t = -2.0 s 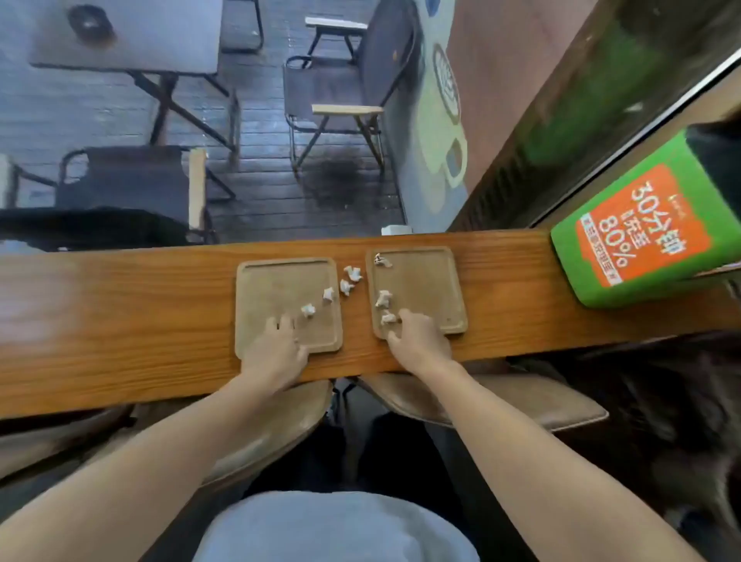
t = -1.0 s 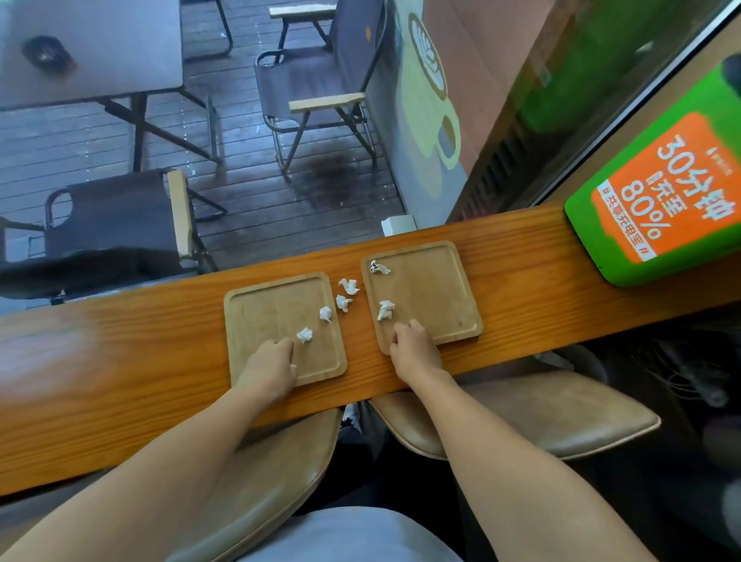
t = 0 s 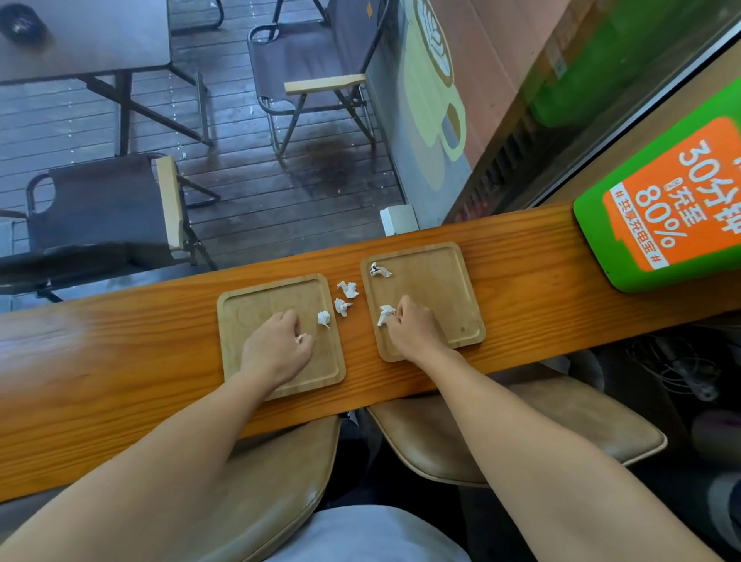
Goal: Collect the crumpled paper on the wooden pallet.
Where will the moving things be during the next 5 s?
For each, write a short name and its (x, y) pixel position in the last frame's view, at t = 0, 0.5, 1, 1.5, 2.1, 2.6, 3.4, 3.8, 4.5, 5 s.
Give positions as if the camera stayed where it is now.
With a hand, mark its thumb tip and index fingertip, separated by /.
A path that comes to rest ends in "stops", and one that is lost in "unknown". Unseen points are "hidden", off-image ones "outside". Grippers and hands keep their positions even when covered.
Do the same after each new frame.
crumpled white paper: (386, 314) (382, 325) (388, 335) hidden hidden hidden hidden hidden hidden hidden
crumpled paper with dark print: (380, 270) (380, 270) (380, 270) (380, 270) (380, 270) (377, 271) (391, 296) hidden hidden hidden
left hand: (307, 328)/(299, 335) (309, 334)/(299, 333) (309, 346)/(302, 350) (315, 336)/(309, 362) (329, 306)/(320, 312) (334, 307)/(319, 309) (327, 330)/(316, 329) (325, 331)/(317, 344) (345, 313)/(335, 312) (344, 304)/(333, 296)
right hand: (394, 312)/(397, 321) (382, 327)/(385, 314) (398, 344)/(391, 321) (414, 329)/(408, 334) (395, 301)/(390, 308) (383, 278)/(379, 262) (391, 295)/(394, 304) (394, 312)/(394, 317) (368, 313)/(369, 303) (347, 292)/(343, 286)

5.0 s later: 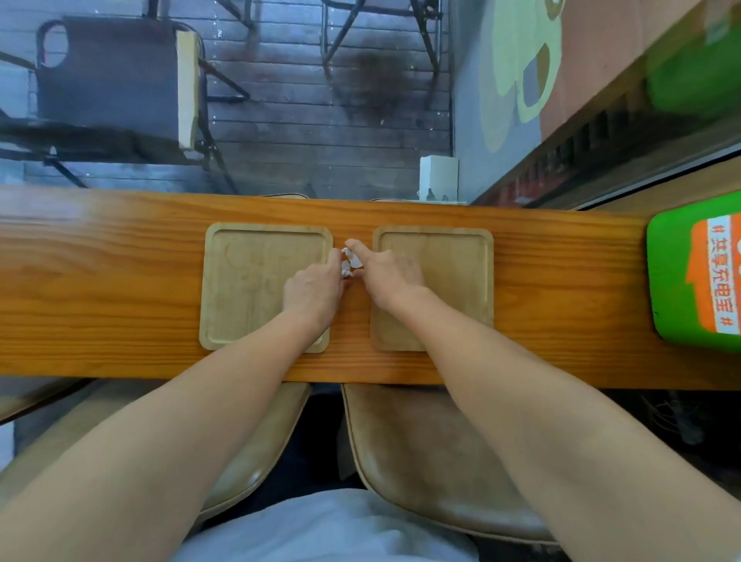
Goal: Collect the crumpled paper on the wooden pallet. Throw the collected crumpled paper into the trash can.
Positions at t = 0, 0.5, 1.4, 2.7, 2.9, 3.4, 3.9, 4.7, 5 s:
left hand: (345, 271)/(335, 259) (342, 267)/(332, 274) (341, 347)/(321, 371) outside (681, 538)/(658, 523) (630, 467)/(616, 452) (582, 416)/(571, 407) (542, 389)/(548, 377) (587, 424)/(586, 410)
right hand: (352, 259)/(350, 248) (367, 260)/(371, 258) (405, 371)/(409, 409) outside outside (643, 514)/(640, 512) (596, 432)/(591, 431) (562, 408)/(563, 401) (609, 439)/(611, 431)

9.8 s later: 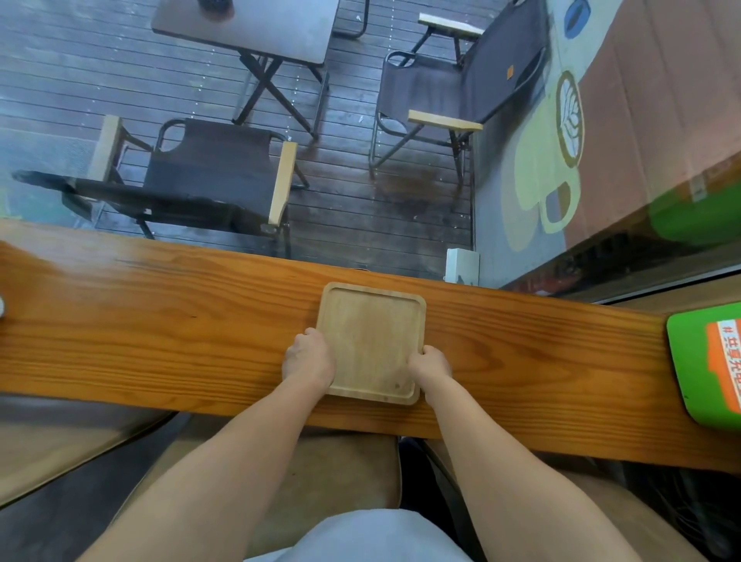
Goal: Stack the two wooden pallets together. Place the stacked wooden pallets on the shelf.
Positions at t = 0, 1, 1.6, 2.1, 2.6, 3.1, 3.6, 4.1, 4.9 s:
square wooden tray: hidden (388, 351) (685, 520) outside outside outside outside outside outside
square wooden tray with dark spot: (370, 342) (398, 337) (727, 541) outside outside outside outside outside outside
left hand: (313, 354)/(312, 346) (354, 317)/(337, 323) (712, 496)/(697, 528) outside outside outside outside outside outside
right hand: (416, 357)/(419, 350) (441, 344)/(442, 356) outside outside outside outside outside outside outside

